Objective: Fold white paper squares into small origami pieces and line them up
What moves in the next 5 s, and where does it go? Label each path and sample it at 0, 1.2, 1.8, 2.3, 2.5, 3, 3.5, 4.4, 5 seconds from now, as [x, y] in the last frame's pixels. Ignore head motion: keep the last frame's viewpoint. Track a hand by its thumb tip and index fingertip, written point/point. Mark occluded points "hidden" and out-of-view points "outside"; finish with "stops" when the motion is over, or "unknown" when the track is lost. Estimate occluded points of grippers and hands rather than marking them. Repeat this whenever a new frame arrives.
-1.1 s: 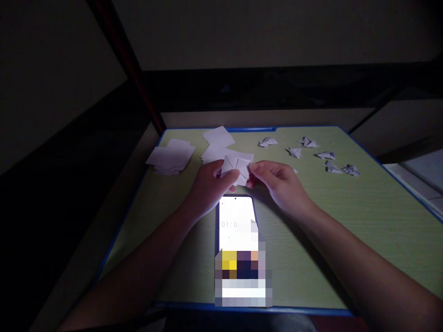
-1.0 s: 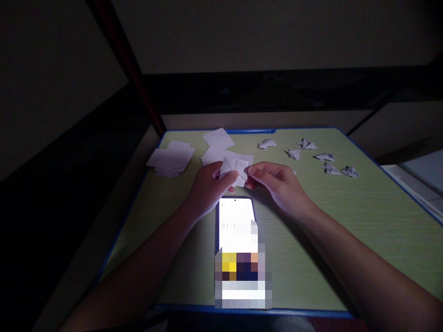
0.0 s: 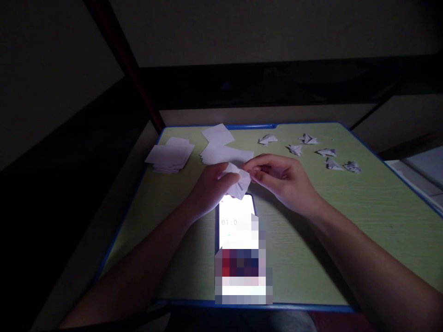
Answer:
left hand: [240, 177]/[236, 183] [236, 179]/[227, 188] [243, 176]/[236, 188] [241, 176]/[235, 187] [239, 177]/[233, 188] [244, 180]/[235, 191] [242, 178]/[232, 191] [241, 177]/[225, 187] [239, 168]/[226, 181]
right hand: [249, 173]/[243, 171] [244, 177]/[241, 178] [244, 172]/[243, 165] [243, 172]/[244, 174] [244, 172]/[245, 177] [242, 172]/[249, 180] [243, 172]/[245, 177] stops

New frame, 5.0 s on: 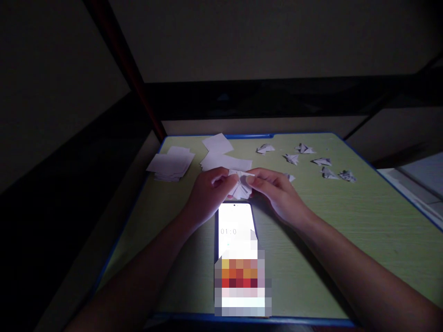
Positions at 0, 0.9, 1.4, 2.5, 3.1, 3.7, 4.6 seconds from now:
partly folded white origami paper: [240, 184] [234, 180] [240, 183] [244, 187] [249, 180] [245, 177] [242, 182]
left hand: [238, 179]/[225, 192] [230, 172]/[227, 178] [237, 178]/[234, 184] [241, 182]/[240, 187] [245, 187]/[237, 196] [241, 184]/[234, 194] [243, 186]/[241, 189]
right hand: [245, 181]/[244, 187] [241, 180]/[242, 186] [243, 180]/[248, 187] [237, 189]/[243, 194] [247, 178]/[254, 188] [250, 174]/[249, 185] [246, 179]/[248, 189]

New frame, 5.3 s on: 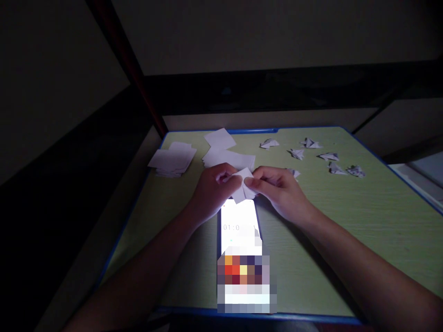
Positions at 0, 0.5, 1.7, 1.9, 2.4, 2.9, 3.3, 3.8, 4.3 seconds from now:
left hand: [241, 180]/[234, 186] [243, 178]/[235, 187] [242, 177]/[234, 186] [243, 177]/[237, 186] [249, 183]/[244, 187] [246, 183]/[244, 184] [244, 184]/[242, 187] [244, 184]/[239, 189] [241, 176]/[237, 183]
right hand: [244, 183]/[253, 191] [245, 181]/[253, 192] [248, 179]/[252, 189] [248, 179]/[255, 190] [250, 172]/[256, 184] [249, 174]/[252, 182] [248, 175]/[251, 185] stops

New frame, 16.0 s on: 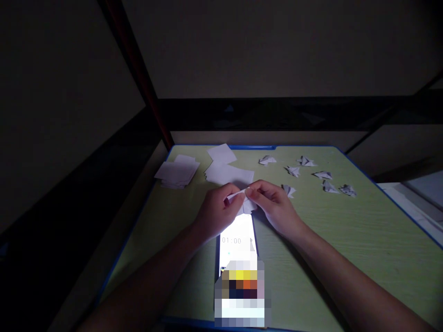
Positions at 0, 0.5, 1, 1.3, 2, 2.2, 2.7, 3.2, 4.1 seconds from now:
left hand: [243, 197]/[239, 205] [241, 192]/[239, 199] [241, 192]/[241, 197] [241, 194]/[239, 199] [242, 196]/[240, 199] [240, 194]/[240, 198] [241, 194]/[239, 201] stops

